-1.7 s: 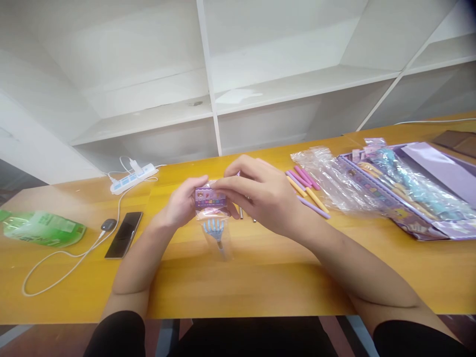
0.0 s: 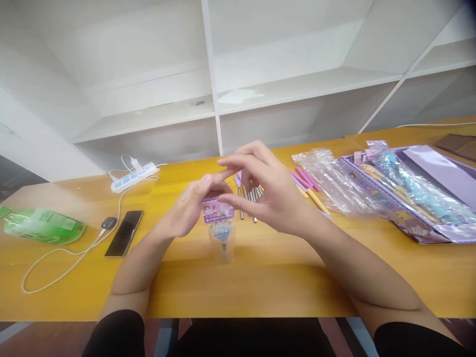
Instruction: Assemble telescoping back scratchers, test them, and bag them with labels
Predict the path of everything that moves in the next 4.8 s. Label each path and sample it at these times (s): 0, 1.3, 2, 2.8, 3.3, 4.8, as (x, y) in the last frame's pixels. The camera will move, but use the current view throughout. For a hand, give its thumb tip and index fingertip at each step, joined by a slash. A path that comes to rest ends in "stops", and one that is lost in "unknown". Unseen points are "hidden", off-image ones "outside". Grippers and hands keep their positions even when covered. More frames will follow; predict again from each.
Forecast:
bagged blue back scratcher with purple label: (220, 224) (227, 201) (224, 203) (225, 202) (225, 199) (233, 200)
left hand: (212, 173)/(239, 194) (233, 185)/(234, 192) (233, 185)/(232, 196) (232, 190)/(230, 199) (229, 188)/(228, 195) (233, 202)/(231, 208)
right hand: (221, 195)/(218, 170) (233, 170)/(230, 173) (234, 180)/(235, 187) (234, 178)/(234, 183) (229, 178)/(237, 178) (216, 195)/(225, 183)

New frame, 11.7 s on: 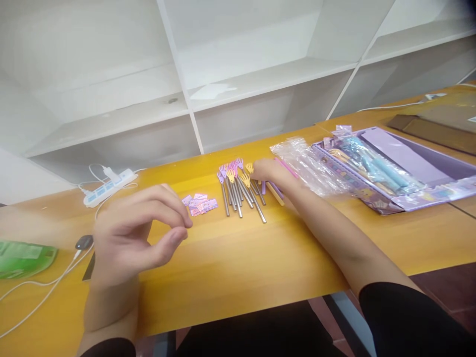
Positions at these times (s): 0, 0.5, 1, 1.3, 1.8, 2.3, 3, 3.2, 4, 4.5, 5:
yellow claw on telescoping metal rod: (254, 180) (257, 166) (237, 161) (207, 153) (203, 145) (249, 153) (266, 139) (266, 122) (254, 129) (257, 130) (240, 143)
yellow handle sleeve: (257, 176) (257, 176) (257, 176) (257, 176) (254, 173) (221, 171) (184, 165) (170, 169) (168, 173) (157, 174) (144, 173)
left hand: (188, 221)/(184, 237) (209, 204)/(216, 202) (230, 203)/(221, 214) (213, 191)/(205, 204) (209, 186)/(201, 200) (214, 191)/(216, 199) (181, 176)/(193, 178) (174, 176)/(180, 160) (172, 177)/(180, 170) (168, 176)/(175, 168) (157, 175)/(161, 167)
right hand: (251, 177)/(257, 177) (252, 163)/(259, 166) (233, 154)/(242, 164) (252, 157)/(259, 162) (249, 167)/(257, 170) (220, 181)/(215, 176) (269, 115)/(261, 122) (279, 101)/(280, 108) (267, 109)/(267, 120) (268, 117)/(271, 128) (257, 139)/(262, 133)

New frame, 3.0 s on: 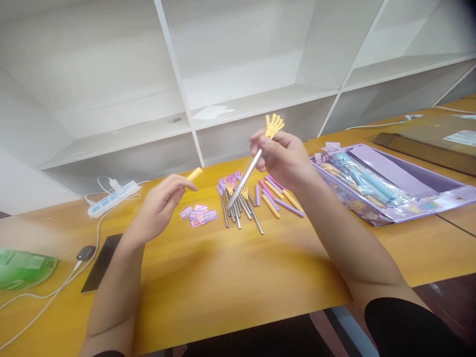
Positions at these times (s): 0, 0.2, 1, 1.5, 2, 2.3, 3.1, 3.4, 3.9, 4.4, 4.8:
yellow claw on telescoping metal rod: (257, 159) (256, 145) (247, 150) (248, 152) (236, 162) (234, 169) (234, 171) (233, 174) (229, 181) (220, 189) (220, 192)
yellow handle sleeve: (189, 179) (178, 183) (176, 186) (167, 187) (157, 186) (157, 190) (160, 194) (164, 195) (175, 198) (180, 202) (176, 204)
left hand: (185, 188)/(196, 190) (179, 188)/(184, 174) (177, 189)/(184, 183) (174, 188)/(180, 181) (164, 188)/(168, 181) (165, 191)/(170, 183) (168, 196)/(174, 190) (172, 196)/(179, 190) (183, 200)/(188, 192) (186, 205)/(193, 197) (192, 207)/(194, 200)
right hand: (258, 139)/(254, 144) (266, 129)/(270, 132) (256, 135)/(259, 142) (257, 142)/(261, 149) (251, 158)/(255, 152) (250, 162)/(255, 167) (250, 165)/(256, 170) (248, 166)/(254, 172) (237, 176)/(244, 182) (230, 184)/(235, 191) (231, 189)/(237, 194)

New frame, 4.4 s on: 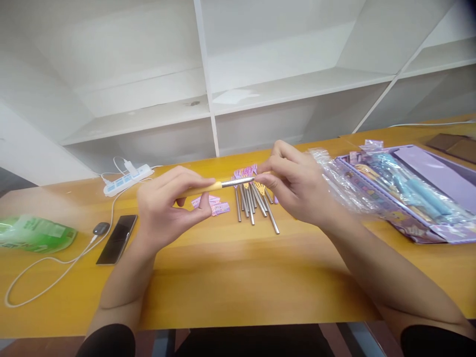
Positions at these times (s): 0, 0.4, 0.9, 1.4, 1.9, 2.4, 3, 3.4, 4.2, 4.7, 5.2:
yellow claw on telescoping metal rod: (247, 179) (248, 183) (232, 187) (234, 187) (241, 165) (238, 149) (260, 116) (261, 111) (252, 120) (241, 138) (239, 158)
yellow handle sleeve: (202, 189) (204, 191) (193, 194) (192, 192) (163, 172) (130, 158) (72, 149) (60, 146) (64, 154) (122, 156) (128, 173)
left hand: (203, 193)/(213, 186) (210, 196)/(214, 189) (205, 198)/(205, 191) (217, 189)/(210, 192) (192, 174)/(183, 173) (153, 155)/(151, 156) (98, 146)/(94, 150) (98, 147)/(76, 150) (95, 155)/(79, 159) (147, 158)/(135, 160) (185, 169)/(177, 172)
right hand: (256, 175)/(261, 183) (257, 181)/(263, 187) (249, 191)/(248, 185) (243, 187)/(245, 187) (270, 162)/(267, 165) (295, 146)/(294, 147) (414, 83)/(398, 97) (421, 80)/(409, 88) (392, 104)/(386, 95) (315, 132)/(307, 128) (275, 158)/(262, 155)

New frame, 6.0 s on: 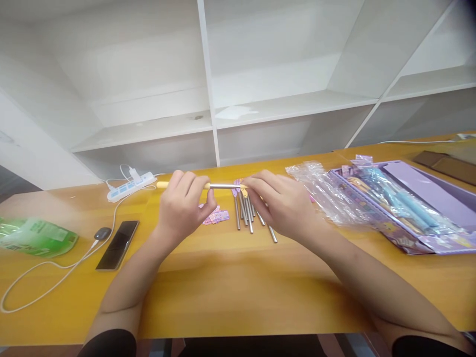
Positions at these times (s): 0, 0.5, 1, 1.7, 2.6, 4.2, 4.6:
yellow claw on telescoping metal rod: (237, 186) (236, 191) (234, 188) (231, 161) (249, 139) (268, 135) (243, 159)
yellow handle sleeve: (182, 185) (181, 188) (177, 183) (140, 163) (85, 164) (99, 163) (140, 170)
left hand: (206, 191)/(211, 189) (205, 194)/(212, 193) (208, 188)/(208, 188) (162, 166)/(154, 170) (110, 162)/(100, 166) (117, 165)/(112, 165) (169, 170)/(167, 169)
right hand: (251, 189)/(243, 189) (256, 194)/(242, 191) (252, 188)/(244, 190) (293, 157)/(273, 162) (372, 118)/(360, 126) (381, 121)/(373, 118) (294, 158)/(285, 156)

